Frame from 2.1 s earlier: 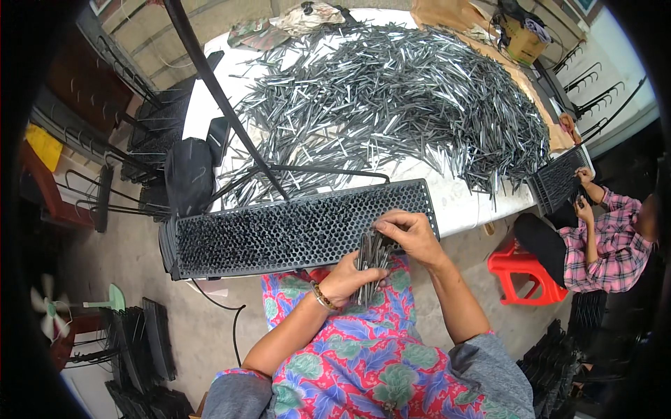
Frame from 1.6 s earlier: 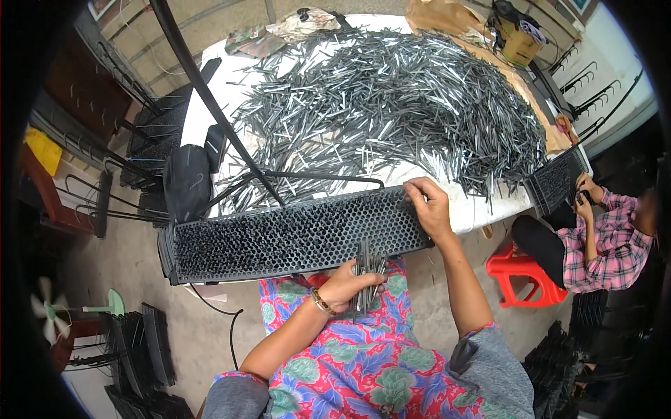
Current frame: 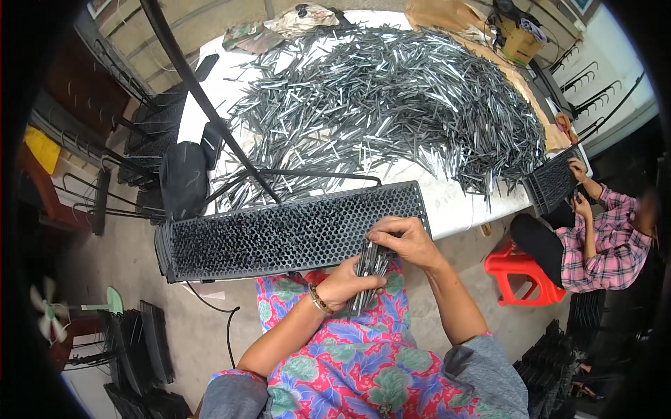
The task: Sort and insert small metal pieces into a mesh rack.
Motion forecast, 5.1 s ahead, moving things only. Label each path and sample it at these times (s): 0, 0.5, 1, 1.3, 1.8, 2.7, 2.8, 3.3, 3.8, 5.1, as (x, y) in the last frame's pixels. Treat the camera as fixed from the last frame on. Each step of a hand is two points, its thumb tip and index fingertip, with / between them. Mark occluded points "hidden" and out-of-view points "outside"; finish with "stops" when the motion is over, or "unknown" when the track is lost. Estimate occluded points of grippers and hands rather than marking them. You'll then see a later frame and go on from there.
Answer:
bundle of thin metal pieces: (369, 274) (370, 271) (369, 273) (369, 275) (370, 275) (358, 269) (358, 269) (354, 257) (340, 249) (368, 261)
single thin metal piece: hidden (387, 219) (387, 219) (387, 219) (387, 219) (387, 219) (387, 219) (378, 230) (377, 250) hidden
left hand: (385, 280)/(382, 272) (385, 273)/(387, 263) (383, 275)/(385, 266) (383, 277)/(386, 266) (382, 276)/(385, 266) (372, 267)/(375, 260) (372, 264)/(375, 259) (364, 247)/(369, 239) (351, 236)/(352, 227) (380, 252)/(381, 248)
right hand: (375, 237)/(372, 236) (420, 183)/(416, 186) (412, 182)/(411, 178) (409, 183)/(407, 179) (408, 184)/(408, 179) (392, 261)/(389, 235) (395, 264)/(390, 243) (398, 260)/(391, 246) (396, 266)/(390, 255) (429, 190)/(428, 185)

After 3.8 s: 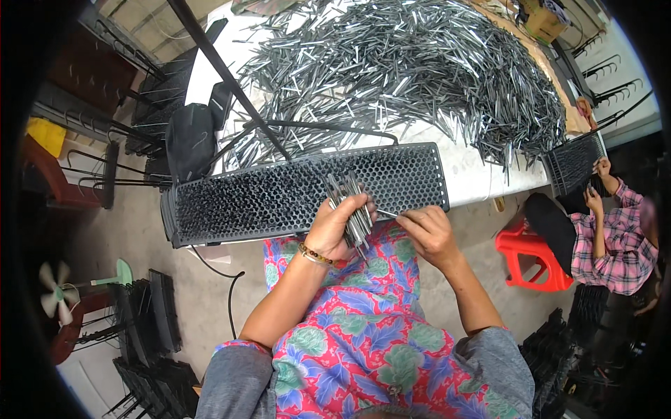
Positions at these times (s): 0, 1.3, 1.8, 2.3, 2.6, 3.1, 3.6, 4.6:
bundle of thin metal pieces: (351, 209) (380, 225) (383, 233) (379, 232) stops
left hand: (363, 196)/(365, 187) (394, 215)/(395, 211) (397, 226)/(400, 221) (393, 225)/(396, 219) (394, 227)/(397, 220) (397, 227)/(401, 219) (398, 225)/(404, 212) (395, 231)/(401, 218)
right hand: (409, 232)/(404, 220) (447, 152)/(447, 148) (437, 148)/(437, 144) (439, 148)/(438, 143) (434, 152)/(434, 147) (431, 152)/(431, 145) (431, 148)/(433, 147) (394, 195)/(390, 199)

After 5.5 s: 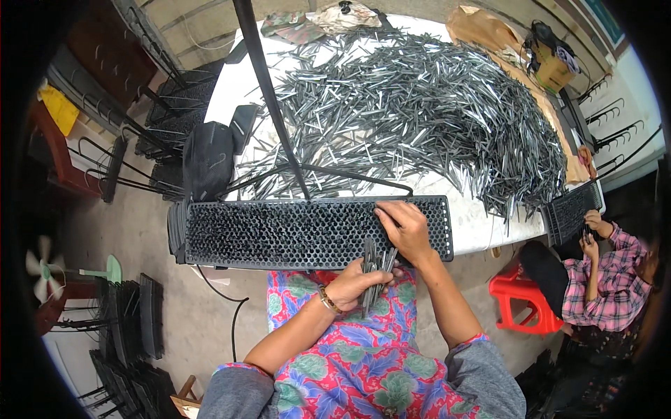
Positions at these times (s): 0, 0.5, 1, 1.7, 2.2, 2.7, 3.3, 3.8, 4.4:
small bunch of thin metal pieces: hidden hidden hidden hidden (396, 242) (392, 258) (391, 212) (396, 246) (391, 252)
left hand: (389, 277)/(396, 265) (385, 280)/(392, 269) (386, 276)/(392, 270) (391, 282)/(399, 272) (383, 264)/(389, 261) (387, 266)/(390, 264) (382, 266)/(384, 267) (386, 259)/(385, 258) (392, 261)/(389, 259)
right hand: (381, 213)/(383, 204) (389, 210)/(391, 202) (374, 219)/(374, 208) (387, 237)/(384, 240) (405, 223)/(400, 225) (397, 243)/(394, 243) (398, 200)/(395, 197) (397, 229)/(394, 229) (393, 242)/(390, 239)

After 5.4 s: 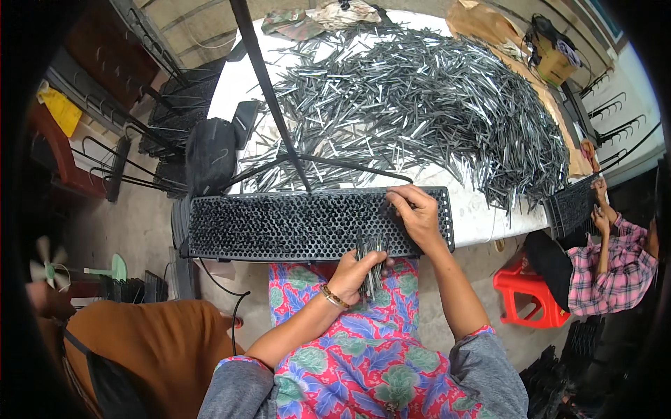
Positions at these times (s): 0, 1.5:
right hand: (393, 199)/(391, 193) (391, 234)/(386, 225)

